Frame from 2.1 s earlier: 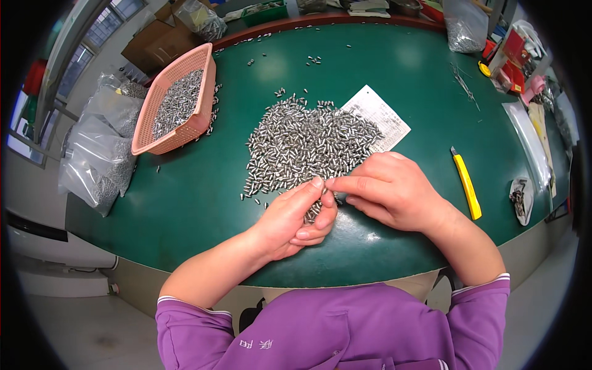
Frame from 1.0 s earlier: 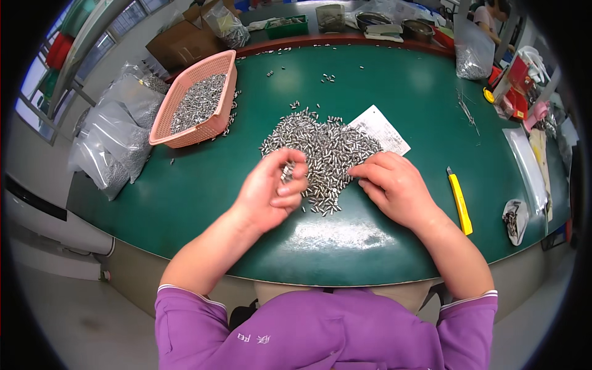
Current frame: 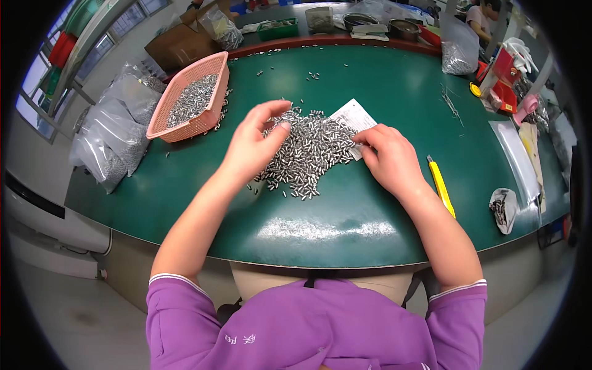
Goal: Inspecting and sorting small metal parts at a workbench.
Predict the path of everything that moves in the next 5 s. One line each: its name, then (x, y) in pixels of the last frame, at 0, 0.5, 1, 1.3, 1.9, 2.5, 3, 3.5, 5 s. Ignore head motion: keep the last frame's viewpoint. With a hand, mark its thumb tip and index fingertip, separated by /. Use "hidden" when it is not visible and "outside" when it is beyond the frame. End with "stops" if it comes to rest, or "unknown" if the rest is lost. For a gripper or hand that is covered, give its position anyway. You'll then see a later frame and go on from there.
white printed paper slip: (352, 123) (352, 123) (354, 126) (355, 125) (353, 126) (351, 133) (336, 120) stops
left hand: (286, 124)/(286, 105) (312, 142)/(314, 123) (323, 174)/(325, 148) (325, 181)/(326, 145) (323, 182)/(323, 137) (323, 177)/(319, 130) (306, 148)/(304, 124) (305, 147)/(306, 129) (317, 155)/(321, 151)
right hand: (366, 147)/(360, 140) (375, 144)/(366, 135) (369, 147)/(379, 117) (378, 141)/(375, 110) (378, 146)/(366, 110) (373, 150)/(373, 119) (340, 165)/(332, 145) (329, 164)/(326, 154) (332, 147)/(333, 142)

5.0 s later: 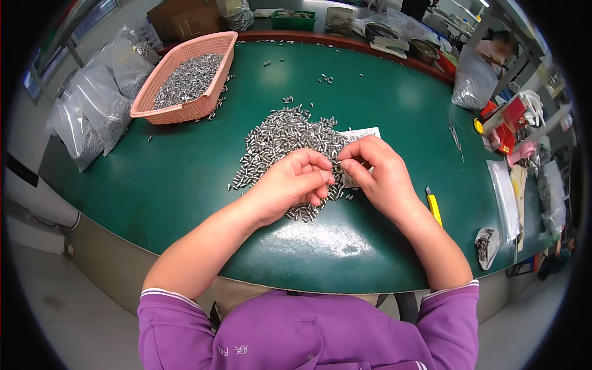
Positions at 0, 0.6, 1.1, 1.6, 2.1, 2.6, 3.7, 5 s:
left hand: (328, 172)/(330, 167) (324, 165)/(333, 172) (325, 168)/(330, 169) (325, 165)/(331, 172) (319, 159)/(330, 165) (325, 165)/(332, 172) (315, 159)/(326, 157) (323, 159)/(330, 169)
right hand: (344, 166)/(346, 160) (343, 183)/(340, 170) (343, 169)/(345, 160) (343, 181)/(340, 169) (344, 170)/(345, 165) (341, 182)/(339, 172) (334, 187)/(334, 180) (342, 182)/(338, 168)

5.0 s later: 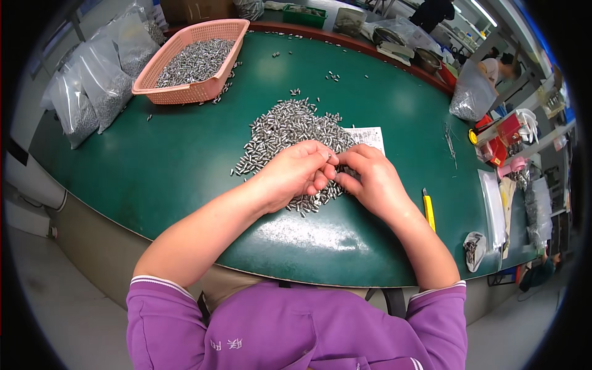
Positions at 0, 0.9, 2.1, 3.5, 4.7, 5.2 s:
left hand: (328, 152)/(333, 162) (314, 136)/(323, 141) (313, 164)/(324, 176) (322, 190)/(325, 189) (322, 190)/(326, 191) (312, 179)/(324, 181)
right hand: (343, 176)/(340, 162) (352, 162)/(349, 144) (342, 176)/(344, 169) (328, 192)/(327, 181) (340, 178)/(339, 168) (337, 182)/(336, 171)

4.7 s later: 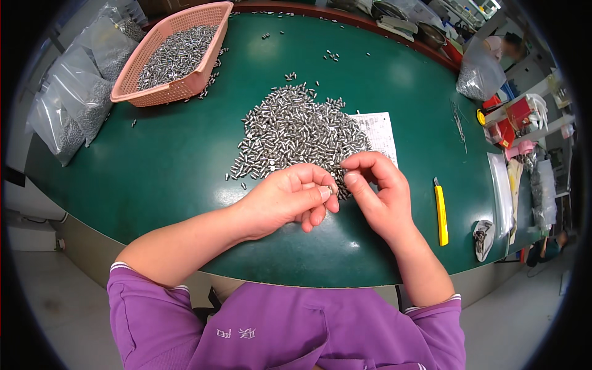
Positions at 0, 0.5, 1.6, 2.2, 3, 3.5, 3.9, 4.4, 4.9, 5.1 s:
left hand: (328, 191)/(332, 190) (317, 178)/(329, 179) (317, 178)/(330, 188) (326, 185)/(331, 190) (327, 189)/(329, 192) (320, 178)/(330, 190) (323, 185)/(331, 189) stops
right hand: (347, 175)/(346, 164) (343, 176)/(341, 164) (342, 176)/(343, 169) (342, 179)/(337, 164) (332, 193)/(324, 181) (341, 179)/(341, 171) (334, 189)/(327, 178) (341, 179)/(340, 170) stops

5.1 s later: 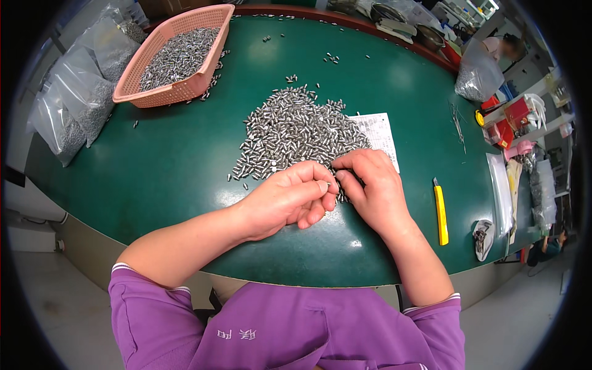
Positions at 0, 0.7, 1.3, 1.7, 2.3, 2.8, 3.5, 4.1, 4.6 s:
handful of small metal parts: (312, 192) (313, 197) (310, 186) (312, 192) (307, 181) (308, 195) (310, 188) stops
right hand: (343, 176)/(342, 167) (336, 180)/(336, 174) (336, 186)/(333, 172) (338, 180)/(336, 172) (365, 192)/(369, 170) (345, 179)/(342, 166) (350, 180)/(344, 159) (345, 181)/(346, 174) (345, 179)/(343, 166)

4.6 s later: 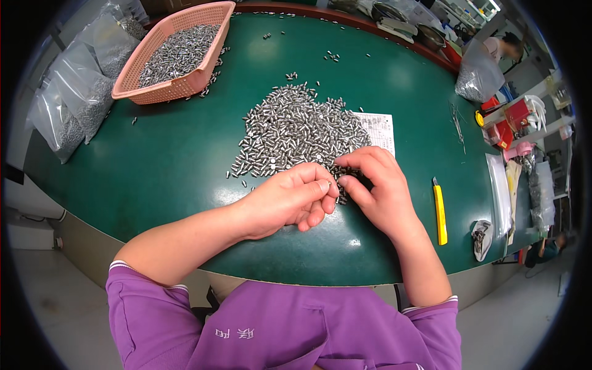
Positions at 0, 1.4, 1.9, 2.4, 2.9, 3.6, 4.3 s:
right hand: (345, 178)/(343, 164) (341, 193)/(342, 175) (376, 189)/(375, 176) (352, 187)/(354, 178) (358, 180)/(358, 172) (339, 192)/(338, 185) (354, 187)/(356, 179)

